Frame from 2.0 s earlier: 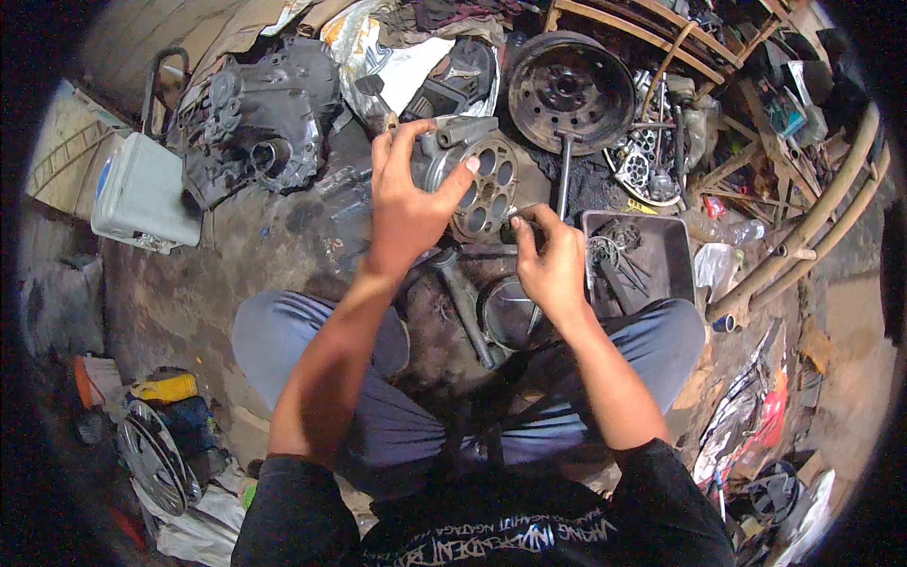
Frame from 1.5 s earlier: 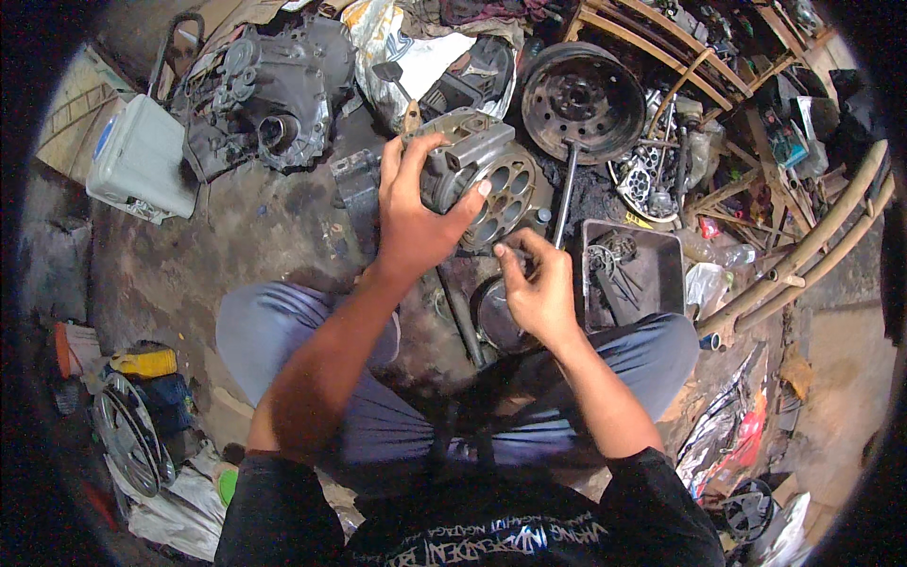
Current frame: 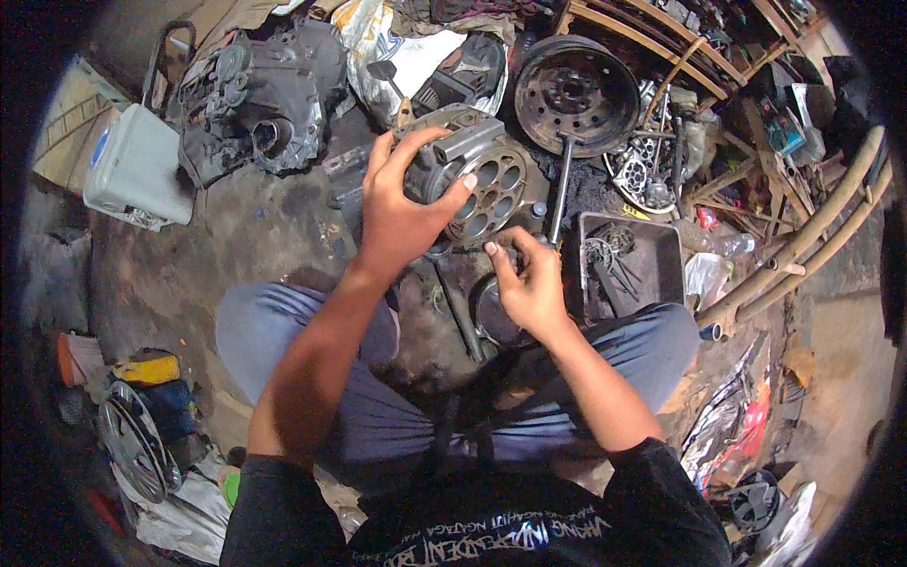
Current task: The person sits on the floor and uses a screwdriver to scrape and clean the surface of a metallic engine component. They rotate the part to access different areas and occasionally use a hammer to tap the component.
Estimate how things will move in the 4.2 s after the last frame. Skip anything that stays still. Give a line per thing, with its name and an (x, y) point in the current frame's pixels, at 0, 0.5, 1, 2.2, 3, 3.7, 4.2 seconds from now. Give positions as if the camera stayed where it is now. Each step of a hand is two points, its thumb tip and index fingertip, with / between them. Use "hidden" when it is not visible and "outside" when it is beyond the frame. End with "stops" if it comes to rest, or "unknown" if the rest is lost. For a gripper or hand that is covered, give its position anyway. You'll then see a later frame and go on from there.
round metal compressor housing with bores: (472, 176) (476, 172) (482, 179) (486, 186) stops
small dark scraper: (505, 251) (521, 236) (516, 236) (500, 258) (516, 246) (542, 202) (496, 256)
left hand: (467, 179)/(447, 135) (472, 182)/(472, 123) (500, 150)/(502, 119) (496, 134)/(493, 116) (492, 136)/(490, 119) stops
right hand: (491, 252)/(496, 247) (508, 237)/(510, 230) (518, 241)/(522, 234) (492, 256)/(495, 257) (506, 243)/(510, 246) (534, 196)/(540, 199) (488, 251)/(490, 251)

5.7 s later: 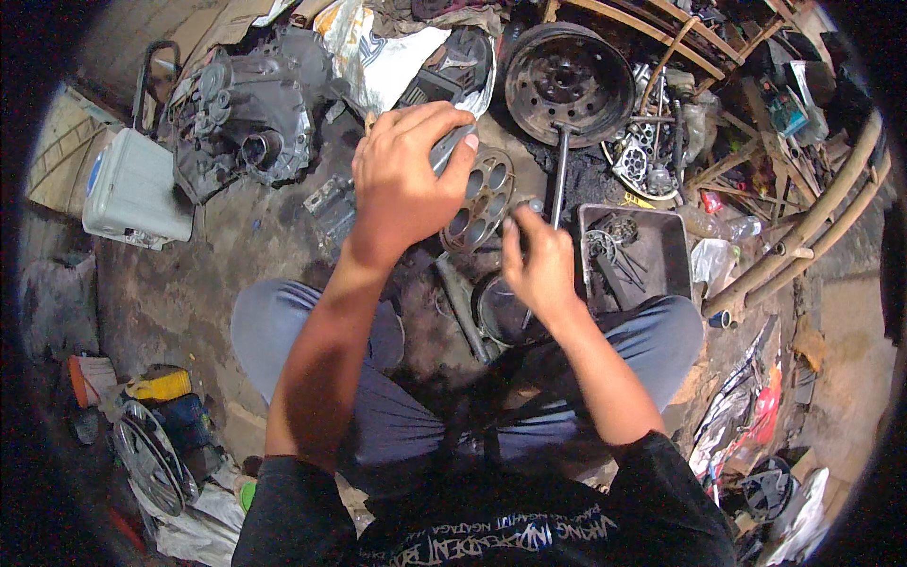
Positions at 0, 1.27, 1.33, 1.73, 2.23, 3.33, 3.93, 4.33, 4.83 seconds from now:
round metal compressor housing with bores: (473, 193) (473, 194) (474, 195) (475, 191) (466, 196) (451, 171) (443, 169) (455, 176) (458, 179)
small plastic bottle with blue cap: (531, 207) (531, 207) (531, 207) (531, 207) (531, 207) (526, 210) (535, 200) (559, 135) (455, 182)
small dark scraper: (516, 224) (511, 225) (510, 225) (527, 206) (558, 227) hidden hidden hidden hidden
left hand: (466, 142)/(462, 122) (469, 140)/(466, 119) (467, 140)/(464, 119) (469, 140)/(465, 119) (473, 139)/(469, 118) (452, 96)/(451, 107) (440, 101)/(444, 107) (460, 81)/(481, 113) (444, 59)/(484, 112)
right hand: (506, 228)/(513, 227) (507, 233)/(508, 229) (505, 229)/(508, 227) (518, 209)/(523, 205) (550, 225)/(554, 223) (501, 227)/(539, 204) (541, 199)/(558, 199) (576, 185)/(593, 149) (551, 196)/(570, 141)

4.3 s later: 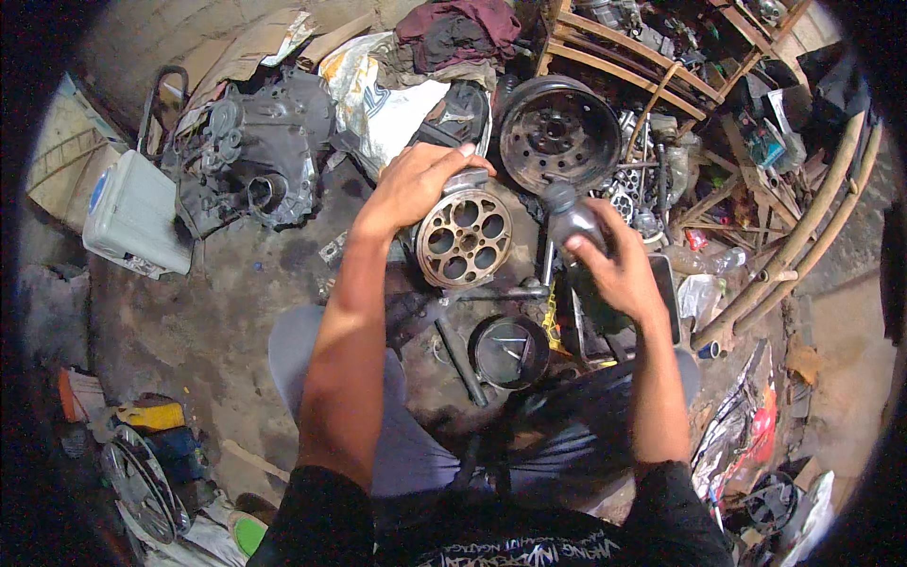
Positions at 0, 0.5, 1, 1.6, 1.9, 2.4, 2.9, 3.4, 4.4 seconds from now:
small plastic bottle with blue cap: (574, 224) (559, 226) (555, 212) (573, 229) (573, 250) (558, 277) (537, 286) (521, 281) (523, 278)
left hand: (469, 145)/(485, 173) (456, 125)/(487, 172) (452, 121)/(488, 167) (451, 117)/(489, 164) (450, 117)/(481, 163) (451, 119)/(486, 163) (455, 120)/(486, 164) (461, 123)/(488, 165) (464, 123)/(489, 166)
right hand: (570, 239)/(584, 204) (550, 251)/(565, 200) (555, 238)/(570, 188) (574, 257)/(588, 209) (571, 279)/(587, 232) (558, 301)/(569, 256) (542, 311)/(550, 263) (525, 308)/(538, 258) (526, 305)/(539, 250)

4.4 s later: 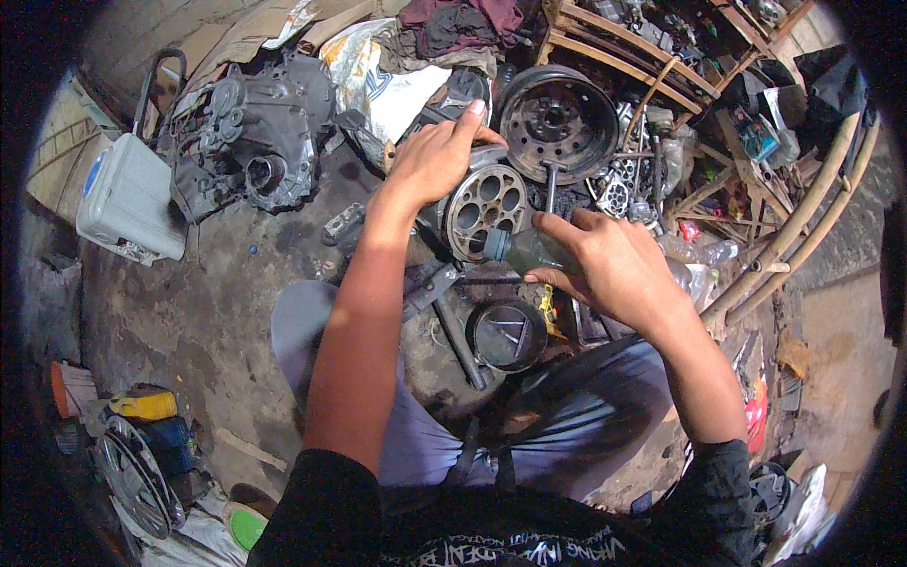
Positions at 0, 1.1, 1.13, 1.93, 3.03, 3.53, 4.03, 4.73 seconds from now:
round metal compressor housing with bores: (480, 207) (480, 208) (480, 208) (477, 209) (451, 209) (457, 217) (481, 217) (480, 207)
small plastic bottle with blue cap: (531, 251) (553, 220) (553, 218) (596, 186) (519, 240) (506, 250) hidden hidden
paintbrush with wooden handle: (390, 155) (390, 155) (390, 155) (390, 155) (390, 155) (390, 155) (390, 155) (404, 190)
left hand: (476, 100)/(496, 144) (476, 102)/(497, 145) (477, 102)/(497, 144) (470, 104)/(493, 146) (418, 97)/(465, 142) (468, 132)/(469, 149) (480, 148)/(477, 146) (414, 183)/(399, 163)
right hand: (535, 277)/(547, 225) (553, 248)/(570, 195) (553, 247)/(571, 193) (577, 208)/(597, 158) (502, 236)/(520, 223) (504, 264)/(516, 236) (540, 207)/(540, 155) (487, 262)/(530, 172)

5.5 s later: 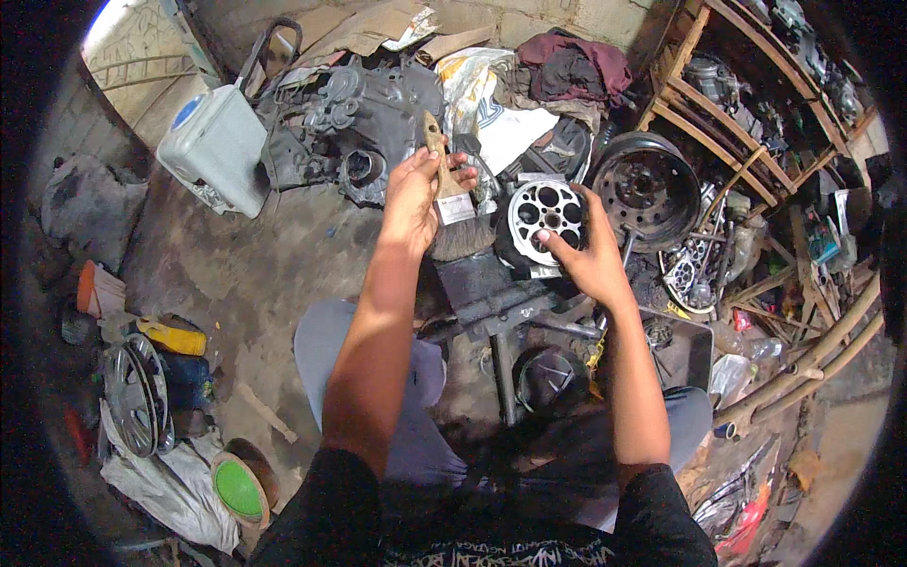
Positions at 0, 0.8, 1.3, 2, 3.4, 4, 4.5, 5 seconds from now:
round metal compressor housing with bores: (544, 224) (549, 231) (549, 231) (553, 229) (575, 256) (567, 258) (578, 258) (580, 264)
paintbrush with wooden handle: (449, 191) (584, 154) (660, 240) (644, 277) (656, 298) (623, 288) (674, 272) (630, 271)
left hand: (435, 149)/(447, 139) (591, 153)/(577, 105) (576, 156)/(579, 137) (526, 142)/(560, 187) (559, 170)/(576, 204) (547, 165)/(580, 206) (537, 161)/(576, 172) (524, 171)/(566, 162)
right hand: (539, 237)/(578, 185) (580, 224)/(603, 173) (609, 264)/(634, 225) (631, 285)/(640, 267) (634, 299)/(640, 285) (611, 298)/(615, 281) (655, 264)/(659, 251) (610, 266)/(621, 250)

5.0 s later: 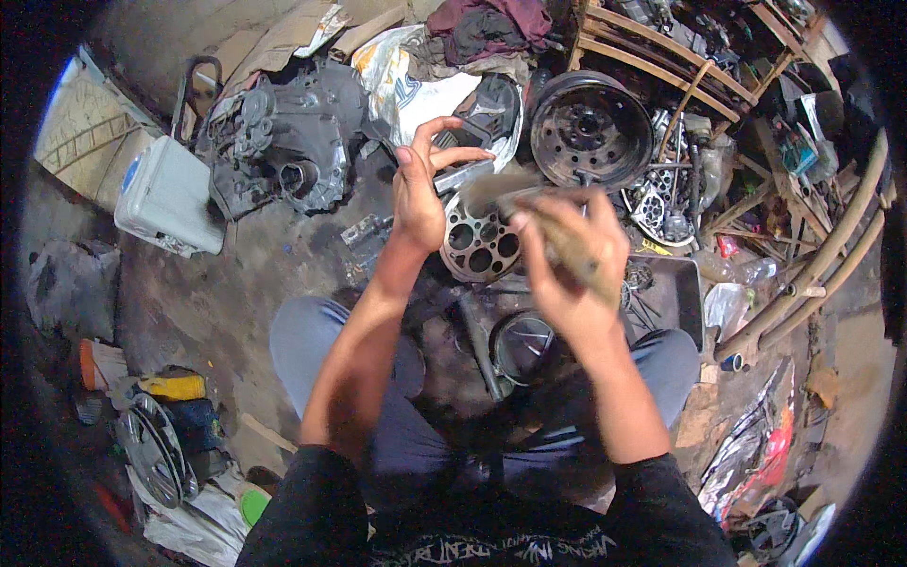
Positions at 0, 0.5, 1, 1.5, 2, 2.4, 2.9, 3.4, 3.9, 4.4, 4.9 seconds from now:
round metal compressor housing with bores: (479, 230) (477, 223) (477, 227) (473, 217) (462, 210) (462, 210) (461, 218) (480, 232) (482, 243) (485, 218) (477, 230)
paintbrush with wooden handle: (539, 224) (569, 190) (585, 206) (565, 217) (568, 233) (551, 282) (547, 283) (578, 289) (547, 296) (525, 296) (578, 289)
left hand: (395, 147)/(461, 121) (385, 145)/(445, 125) (396, 144)/(449, 126) (389, 131)/(443, 119) (378, 125)/(446, 142) (378, 129)/(449, 151) (412, 149)/(448, 160) (458, 173)/(472, 177) (449, 156)/(475, 155) (412, 129)/(463, 141) (406, 130)/(447, 137)
right hand: (521, 223)/(529, 202) (541, 180)/(544, 177) (554, 196)/(564, 179) (540, 210)/(545, 208) (544, 231)/(549, 238) (530, 288)/(523, 268) (534, 286)/(527, 265) (556, 280)/(553, 267) (532, 302)/(509, 275) (528, 312)/(504, 297) (562, 300)/(551, 293)

